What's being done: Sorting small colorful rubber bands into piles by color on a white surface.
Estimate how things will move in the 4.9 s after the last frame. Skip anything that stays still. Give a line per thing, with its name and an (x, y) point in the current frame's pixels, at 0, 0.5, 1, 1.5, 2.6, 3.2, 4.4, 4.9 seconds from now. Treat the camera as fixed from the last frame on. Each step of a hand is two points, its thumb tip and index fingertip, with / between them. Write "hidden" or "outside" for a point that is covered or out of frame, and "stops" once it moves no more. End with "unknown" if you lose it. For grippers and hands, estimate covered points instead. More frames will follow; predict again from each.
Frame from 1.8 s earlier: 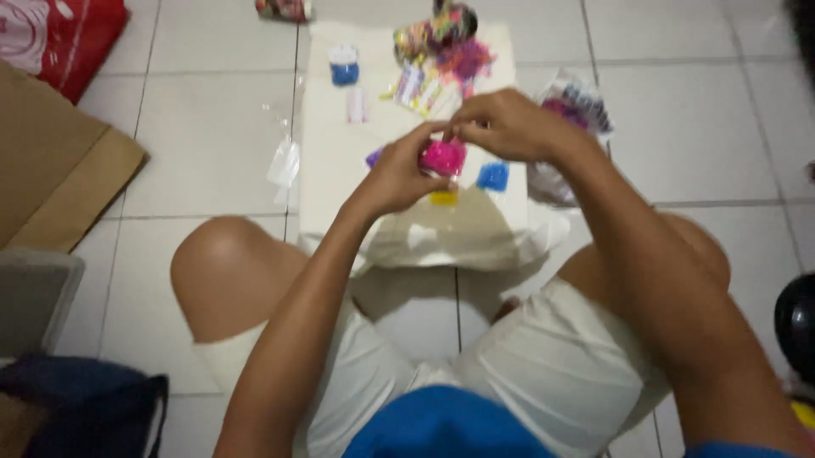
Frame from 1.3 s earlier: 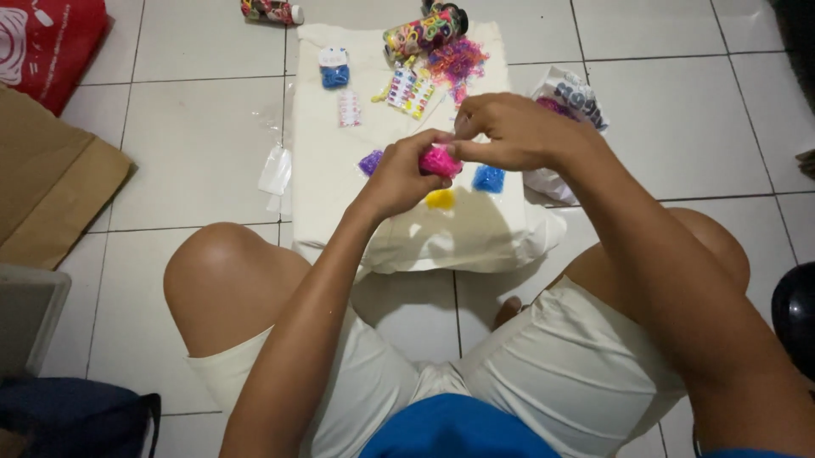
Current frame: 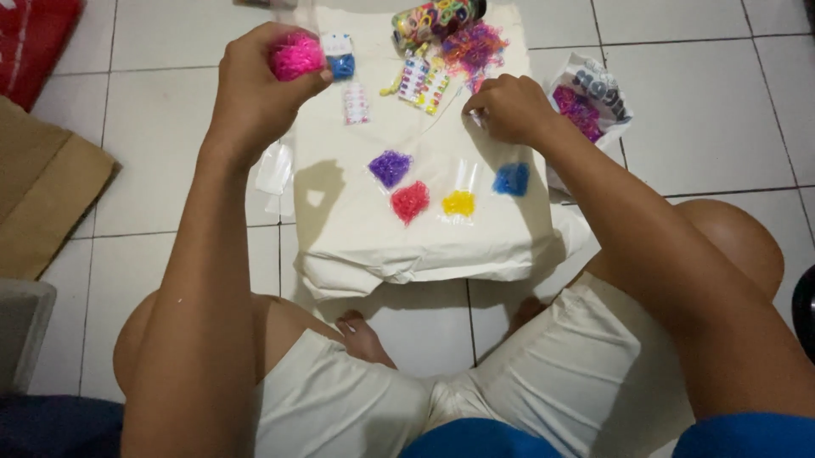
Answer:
small clear bag of pink rubber bands: (298, 57) (289, 64) (341, 170) hidden (330, 192) stops
small clear bag of purple rubber bands: (390, 167) (390, 167) (390, 167) (390, 167) (390, 167) (405, 165) (428, 148) (399, 156)
left hand: (330, 83)/(312, 44) (337, 90)/(322, 52) (342, 193)/(344, 166) (342, 192)/(341, 175) (382, 169)/(382, 154) (389, 183)/(389, 146) (438, 171)/(438, 129) (408, 173)/(403, 156)
right hand: (485, 116)/(469, 111) (483, 116)/(474, 108) (477, 114)/(471, 110) (476, 122)/(478, 120) (460, 123)/(463, 124) (427, 142)/(425, 140) (435, 119)/(438, 128) (501, 109)/(489, 105)

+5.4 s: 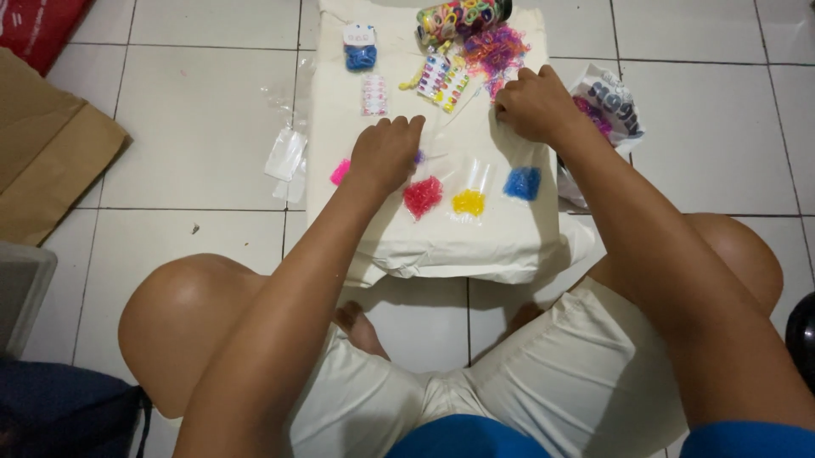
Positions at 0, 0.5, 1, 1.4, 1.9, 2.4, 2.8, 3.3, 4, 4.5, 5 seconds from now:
small clear bag of blue rubber bands: (521, 183) (521, 183) (521, 183) (521, 183) (521, 192) (521, 180) (485, 140) (431, 74) (428, 68) (437, 72) (439, 73)
left hand: (407, 161)/(414, 127) (419, 186)/(417, 157) (410, 168)/(406, 133) (419, 140)/(416, 138) (499, 251)/(506, 202) (498, 240)/(507, 198) (499, 169)/(486, 114) (456, 91)/(444, 76) (455, 85)/(439, 66) (466, 91)/(451, 70) (467, 91)/(452, 71)
right hand: (501, 111)/(507, 106) (497, 119)/(498, 109) (502, 111)/(507, 113) (538, 127)/(536, 119) (539, 160)/(539, 146) (536, 160)/(543, 156) (514, 129)/(519, 129) (494, 93)/(484, 81) (522, 86)/(518, 86) (526, 118)/(520, 110) (532, 115)/(525, 106)

